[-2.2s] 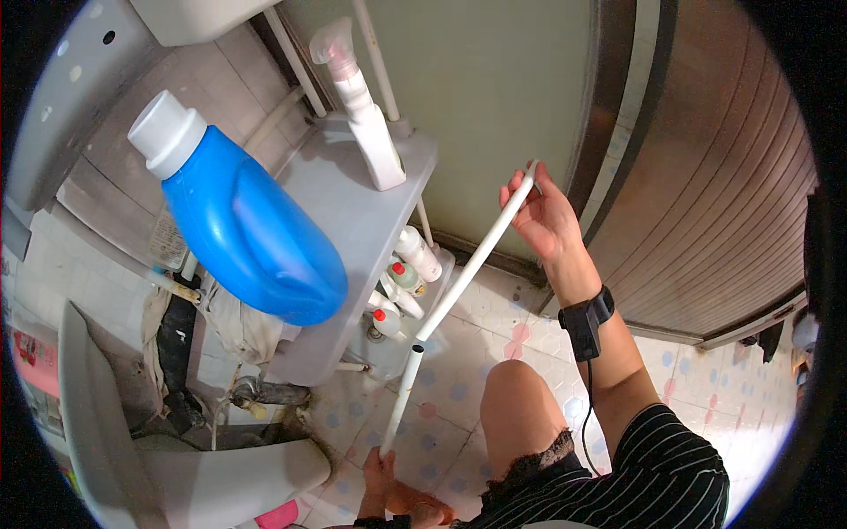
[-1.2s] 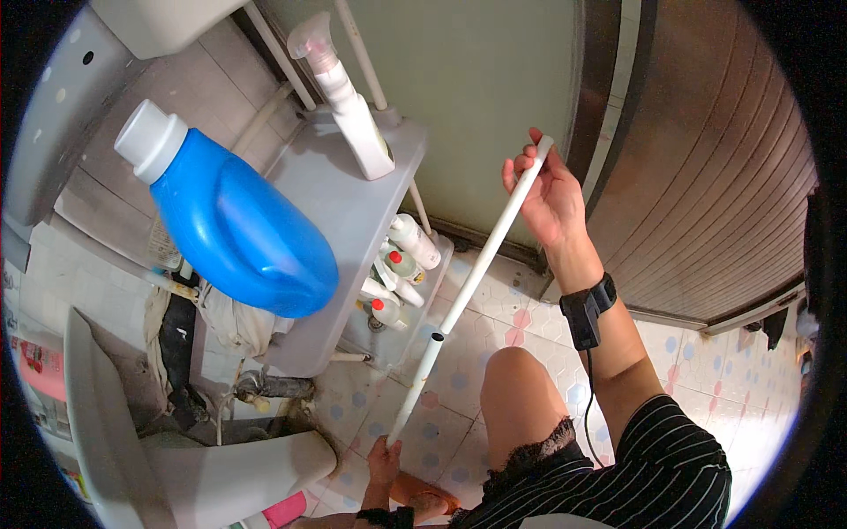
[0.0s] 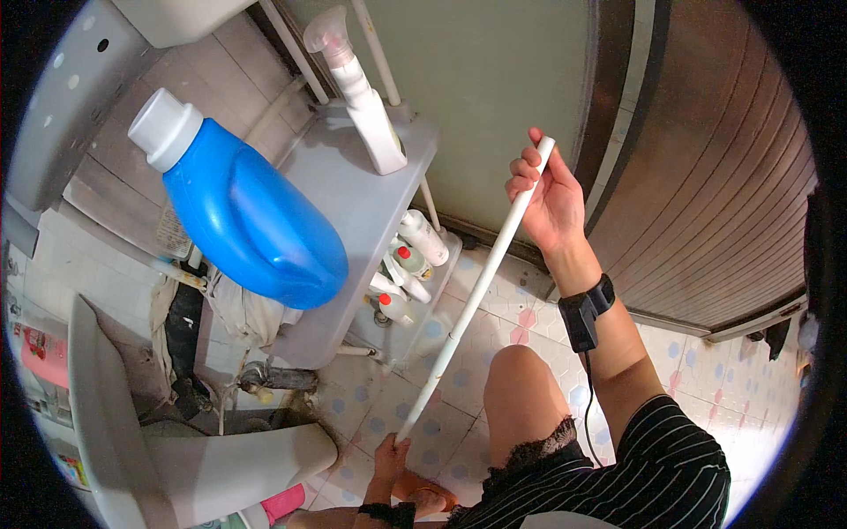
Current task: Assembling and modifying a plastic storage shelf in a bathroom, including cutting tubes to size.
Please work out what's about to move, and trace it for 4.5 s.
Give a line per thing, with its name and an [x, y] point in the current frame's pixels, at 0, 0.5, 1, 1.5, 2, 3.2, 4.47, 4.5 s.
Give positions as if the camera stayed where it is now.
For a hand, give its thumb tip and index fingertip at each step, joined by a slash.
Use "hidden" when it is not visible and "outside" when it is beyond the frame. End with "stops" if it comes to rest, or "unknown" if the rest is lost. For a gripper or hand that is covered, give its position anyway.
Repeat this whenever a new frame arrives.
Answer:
white tube with rust stains: [426, 389] [427, 387] [425, 387] [424, 387] [424, 385] [420, 368] [442, 376] [442, 375]
plain white tube: [504, 238] [508, 236] [498, 239] [493, 242] [496, 242] [498, 237] [516, 209] [516, 208]
left hand: [408, 440]/[400, 440] [410, 439]/[402, 438] [407, 439]/[400, 436] [408, 441]/[401, 437] [408, 438]/[400, 434] [409, 429]/[405, 427] [420, 430]/[415, 428] [420, 429]/[415, 427]
right hand: [555, 148]/[533, 132] [559, 147]/[538, 131] [548, 147]/[531, 132] [544, 151]/[527, 137] [546, 155]/[531, 142] [508, 295]/[500, 238] [483, 263]/[487, 254] [482, 262]/[487, 253]

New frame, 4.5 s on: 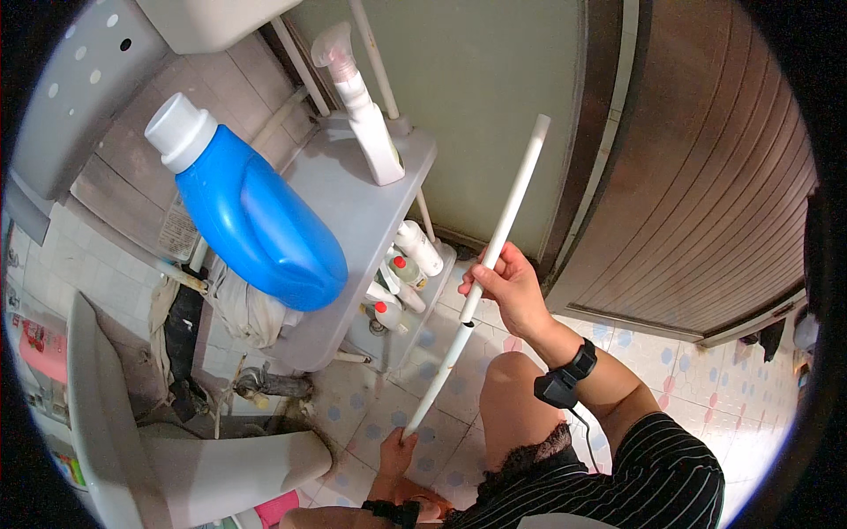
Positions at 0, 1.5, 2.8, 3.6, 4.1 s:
white tube with rust stains: [437, 382] [436, 379] [437, 377] [437, 359] [412, 359]
right hand: [476, 269]/[480, 260] [486, 271]/[491, 261] [477, 299]/[479, 285] [449, 250]/[433, 247] [397, 271]/[388, 299]

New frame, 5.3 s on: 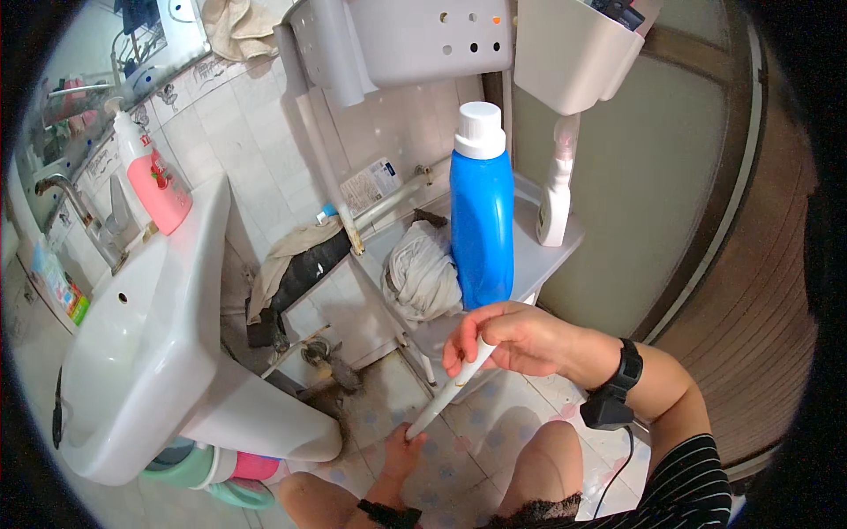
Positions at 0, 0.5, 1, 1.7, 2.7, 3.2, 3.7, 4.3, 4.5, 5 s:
white tube with rust stains: [454, 386] [457, 410] [466, 421] [487, 379] [219, 241] [126, 347] [104, 310] [108, 327] [106, 332] [111, 338]
left hand: [426, 432]/[415, 430] [415, 434]/[404, 429] [416, 443]/[404, 433] [438, 451]/[434, 446] [43, 363]/[42, 355] [74, 420]/[69, 425] unknown
right hand: [480, 347]/[472, 355] [521, 374]/[509, 386] [535, 394]/[528, 406] [527, 307]/[498, 324] [425, 204]/[350, 180] [129, 360]/[104, 343] [113, 327]/[100, 315] [117, 333]/[104, 323] [115, 339]/[102, 329] [118, 344]/[106, 336]

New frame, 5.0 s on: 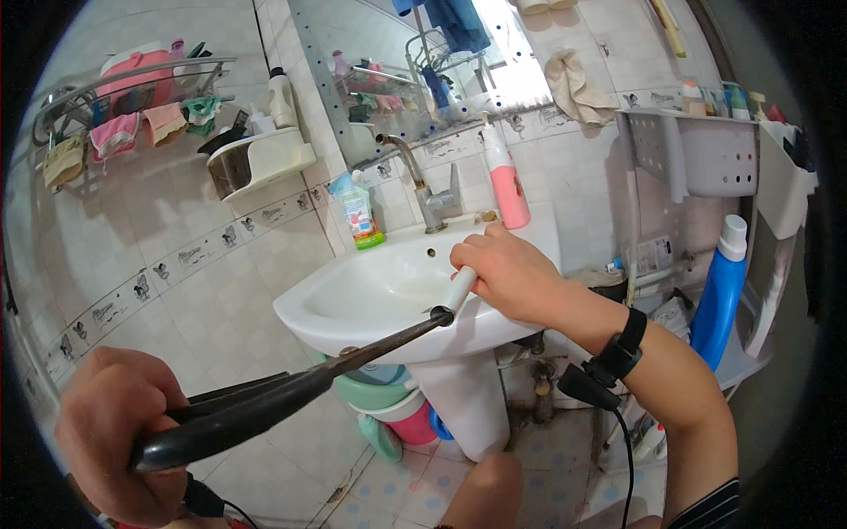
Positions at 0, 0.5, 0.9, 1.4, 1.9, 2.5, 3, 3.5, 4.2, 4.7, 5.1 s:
white tube with rust stains: [467, 271] [464, 272] [468, 276] [473, 286] [477, 293] [482, 292] [484, 293] [500, 243] [535, 337] hidden hidden
black-handled scissors: [311, 381] [335, 411] [365, 421] [344, 445] [332, 453] [343, 441] [342, 434] [297, 364] [317, 261] [338, 187] [699, 141]
left hand: [166, 453]/[123, 376] [262, 519]/outside outside outside outside/[318, 520] [330, 525]/[323, 502] outside/[295, 506] [242, 437]/[233, 407] [199, 209]/[208, 272] [288, 88]/[291, 120] outside/[613, 42]
right hand: [470, 277]/[464, 268] [464, 286]/[460, 271] [459, 294]/[460, 279] [454, 312]/[456, 299] [462, 324]/[458, 309] [464, 320]/[465, 309] [469, 322]/[471, 308] [486, 263]/[486, 251] [489, 355]/[491, 334] unknown

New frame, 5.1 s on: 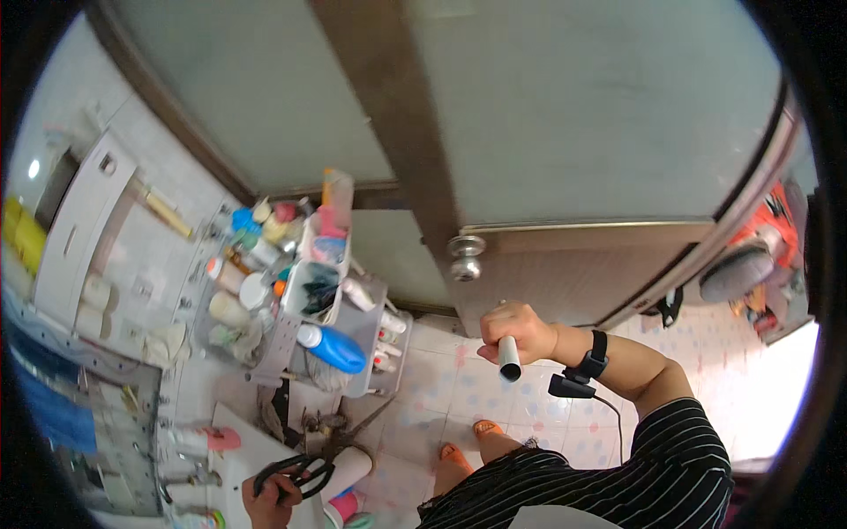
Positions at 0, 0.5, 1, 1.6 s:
white tube with rust stains: [507, 346] [548, 351] [498, 385] [482, 421]
black-handled scissors: [318, 462] [329, 500] [297, 500] [299, 498]
left hand: [265, 478]/[290, 481] [235, 511]/[257, 507] outside/[244, 513] [252, 505]/[261, 499]
right hand: [480, 351]/[500, 344] [521, 356]/[542, 353] [467, 403]/[484, 394] [440, 439]/[447, 430]

